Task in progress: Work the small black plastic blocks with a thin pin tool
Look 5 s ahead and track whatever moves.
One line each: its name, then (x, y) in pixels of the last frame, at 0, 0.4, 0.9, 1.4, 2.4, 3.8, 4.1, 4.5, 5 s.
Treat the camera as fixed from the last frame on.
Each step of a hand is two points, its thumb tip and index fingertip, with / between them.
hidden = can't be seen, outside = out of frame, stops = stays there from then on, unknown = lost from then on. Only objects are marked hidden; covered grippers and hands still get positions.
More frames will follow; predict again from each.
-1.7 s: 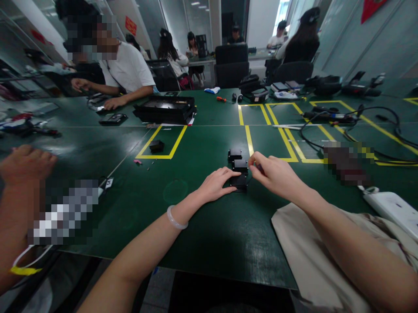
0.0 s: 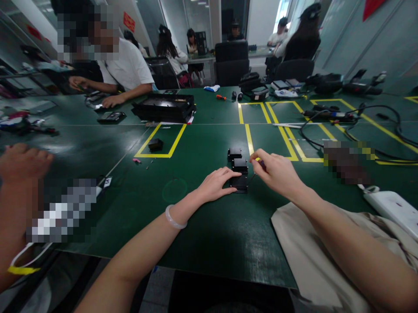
right hand: (252, 162)/(251, 162) (253, 163)/(251, 162) (247, 169)/(250, 169) (248, 170)/(251, 171) (251, 169)/(248, 166) (252, 162)/(268, 171) (250, 166)/(261, 167) (250, 165)/(263, 171) (251, 163)/(266, 171)

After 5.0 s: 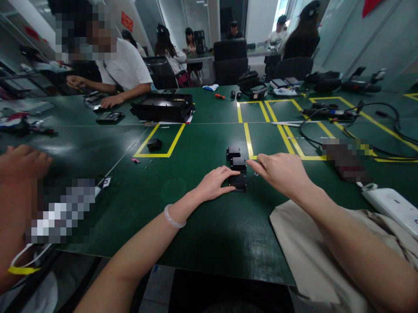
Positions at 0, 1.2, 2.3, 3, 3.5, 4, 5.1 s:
right hand: (248, 162)/(264, 169) (251, 170)/(250, 166) (253, 170)/(254, 168) (251, 171)/(253, 168) (252, 170)/(251, 167) stops

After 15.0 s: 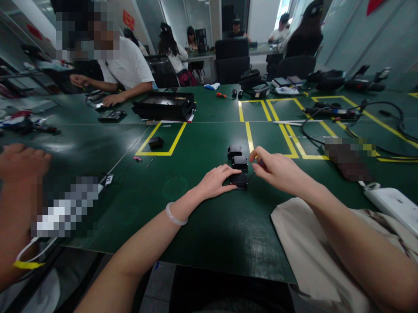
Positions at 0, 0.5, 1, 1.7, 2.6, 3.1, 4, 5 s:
right hand: (253, 165)/(251, 162) (250, 166)/(252, 165) (252, 165)/(250, 162) (249, 168)/(255, 168) stops

